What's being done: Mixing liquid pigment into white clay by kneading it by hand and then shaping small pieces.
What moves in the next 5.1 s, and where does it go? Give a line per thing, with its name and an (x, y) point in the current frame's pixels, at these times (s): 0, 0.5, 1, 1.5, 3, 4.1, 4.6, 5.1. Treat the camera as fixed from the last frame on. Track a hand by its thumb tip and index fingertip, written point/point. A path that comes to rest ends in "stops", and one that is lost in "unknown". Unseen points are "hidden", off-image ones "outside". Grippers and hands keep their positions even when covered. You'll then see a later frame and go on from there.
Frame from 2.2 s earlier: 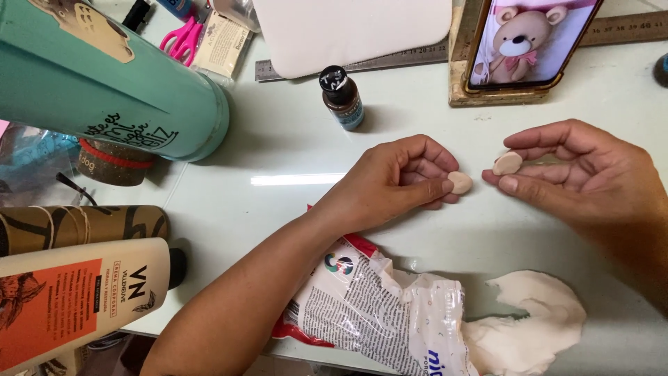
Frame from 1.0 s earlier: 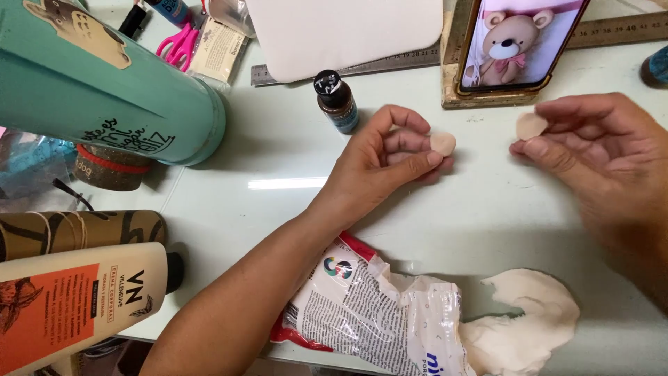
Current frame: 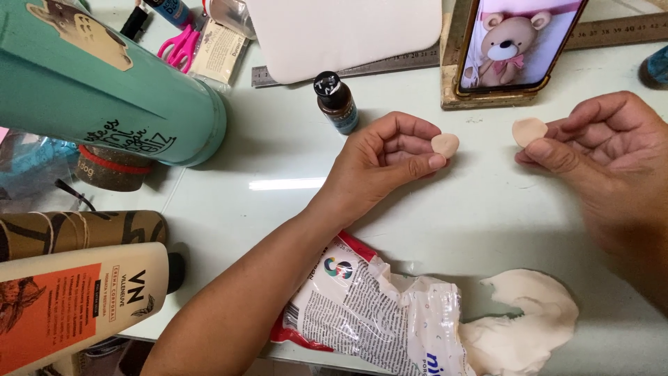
small beige clay disc: (445, 145) (445, 145) (445, 148) (446, 147) (409, 152) hidden (352, 127) (352, 127)
small beige clay disc: (529, 132) (526, 134) (522, 136) (520, 138) (546, 140) stops
red and white plastic clay bag: (365, 308) (365, 308) (365, 308) (365, 308) (365, 308) (365, 308) (358, 295) (348, 283)
large white clay lump: (523, 324) (523, 324) (523, 324) (523, 324) (523, 324) (523, 324) (534, 294) (474, 354)
left hand: (440, 164)/(436, 138) (440, 164)/(438, 138) (441, 166)/(439, 140) (442, 165)/(439, 142) (410, 155)/(412, 149) (416, 175)/(403, 153) outside outside
right hand: (532, 142)/(570, 125) (530, 143)/(565, 131) (527, 150)/(560, 134) (521, 151)/(556, 135) (569, 150)/(565, 114) (554, 220)/(526, 208) outside/(466, 335) outside/(430, 305)

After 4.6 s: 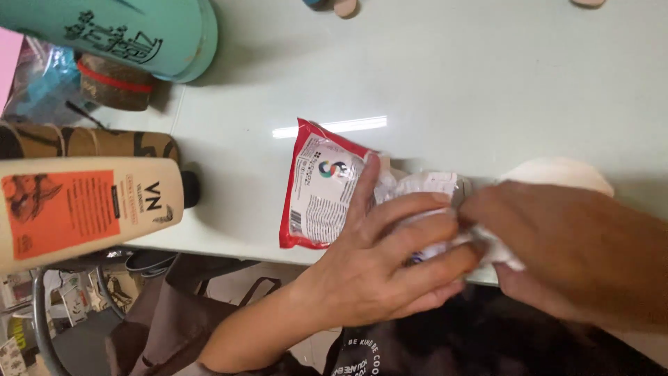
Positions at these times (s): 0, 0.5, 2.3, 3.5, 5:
red and white plastic clay bag: (360, 198) (346, 197) (325, 169) (292, 145) (288, 137)
large white clay lump: (548, 183) (472, 244) (627, 160) outside (493, 231)
left hand: (468, 274)/(470, 252) (414, 305)/(405, 300) (356, 216)/(330, 195) (307, 180)/(280, 117) (451, 204)/(480, 166)
right hand: (495, 270)/(468, 227) (465, 272)/(429, 197) (597, 242)/(551, 192) outside outside

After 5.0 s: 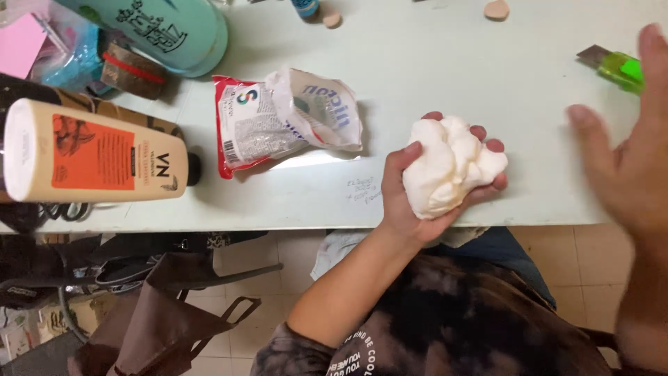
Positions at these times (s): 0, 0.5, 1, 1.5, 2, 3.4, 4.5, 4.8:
red and white plastic clay bag: (287, 120) (287, 120) (287, 120) (287, 120) (287, 120) (287, 120) (272, 120) (263, 123)
large white clay lump: (451, 165) (436, 179) (472, 154) (442, 176) (447, 218) (399, 197) (350, 94) (316, 135)
green utility knife: (624, 71) (597, 12) (625, 12) stops
left hand: (419, 146)/(437, 121) (431, 166)/(405, 146) (477, 259)/(472, 185) (455, 192)/(457, 159) (457, 241)/(448, 212) (395, 183)/(397, 158) (307, 140)/(276, 121) (281, 141)/(268, 130)
right hand: (579, 106)/(654, 31) (575, 36)/(567, 37) (460, 219)/(435, 157) (427, 250)/(461, 164) (450, 246)/(479, 201) (463, 221)/(504, 63) (379, 83)/(375, 31) (321, 157)/(328, 104)

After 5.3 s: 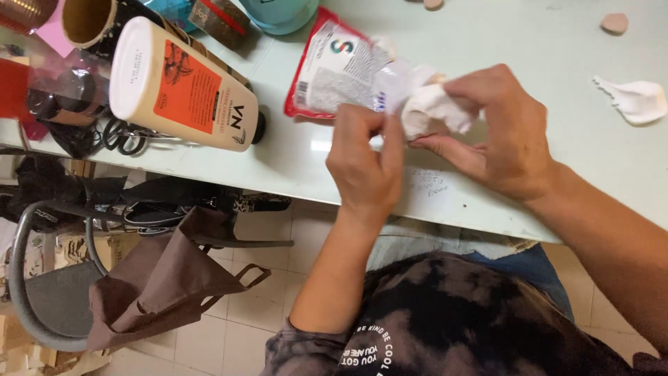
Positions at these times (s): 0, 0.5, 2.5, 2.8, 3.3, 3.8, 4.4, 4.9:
red and white plastic clay bag: (360, 78) (366, 71) (336, 71) (328, 75) (333, 79) stops
large white clay lump: (436, 110) (439, 98) (396, 74) (400, 67) (406, 56) stops
small white clay piece: (637, 101) (637, 101) (637, 101) (640, 102) (613, 36) (591, 53) (555, 124) (548, 101)
left hand: (387, 114)/(383, 128) (395, 120)/(392, 115) (432, 79)/(422, 68) (418, 36)/(442, 35) (644, 58)/(624, 19) (607, 49)/(580, 73) (564, 113)/(592, 92) (602, 67)/outside
right hand: (417, 137)/(454, 85) (420, 125)/(465, 85) outside (625, 138)/(647, 100) (607, 83)/outside (633, 42)/(623, 8) outside (623, 45)/(587, 66)

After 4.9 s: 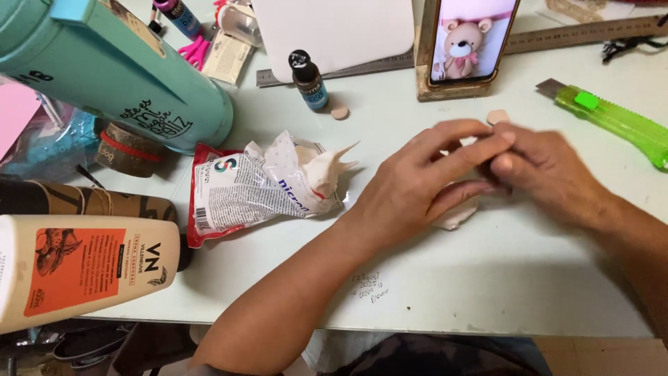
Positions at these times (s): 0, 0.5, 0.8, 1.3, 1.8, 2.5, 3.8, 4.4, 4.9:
small white clay piece: (456, 212) (456, 212) (456, 212) (456, 212) (456, 212) (463, 186) (476, 183) (498, 190) (493, 165)
brown pigment bottle with blue label: (574, 110) (517, 145) (522, 153) (514, 155) (548, 117) (563, 120) (599, 122) (635, 46) (599, 57)
left hand: (489, 186)/(499, 138) (473, 168)/(464, 117) (477, 171)/(473, 123) (443, 155)/(452, 142) (459, 172)/(482, 139) (468, 214)/(465, 171) (480, 225)/(480, 169) (504, 218)/(508, 170) (491, 177)/(490, 150)
right hand: (502, 159)/(482, 166) (511, 170)/(494, 137) (525, 166)/(498, 153) (509, 177)/(501, 144) (589, 104)/(548, 80) (588, 120)/(568, 85) (641, 125)/(617, 73) (598, 64)/(647, 20) (579, 132)/(637, 39)

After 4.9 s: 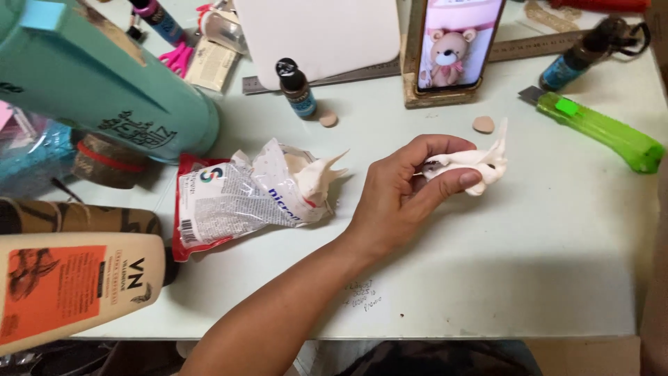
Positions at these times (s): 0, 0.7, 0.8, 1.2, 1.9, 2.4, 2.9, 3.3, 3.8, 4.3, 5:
small white clay piece: (475, 167) (483, 155) (484, 156) (487, 152) (479, 142) (463, 140) (478, 159) (482, 160) (466, 131) (461, 159) (460, 183)
left hand: (473, 179)/(472, 151) (471, 183)/(469, 146) (471, 183)/(470, 153) (472, 174)/(471, 154) (449, 154)/(463, 135) (464, 173)/(458, 115) (469, 179)/(464, 152) (457, 171)/(460, 151) (434, 157)/(409, 118) (448, 176)/(416, 131) (437, 175)/(439, 155)
right hand: (557, 132)/(607, 42) (498, 176)/(502, 124) (498, 178)/(504, 130) (511, 159)/(523, 119) (512, 138)/(533, 127) (484, 173)/(517, 138) (492, 170)/(489, 138) (499, 157)/(501, 142) (527, 109)/(552, 90) (492, 158)/(494, 148) (479, 204)/(450, 155)

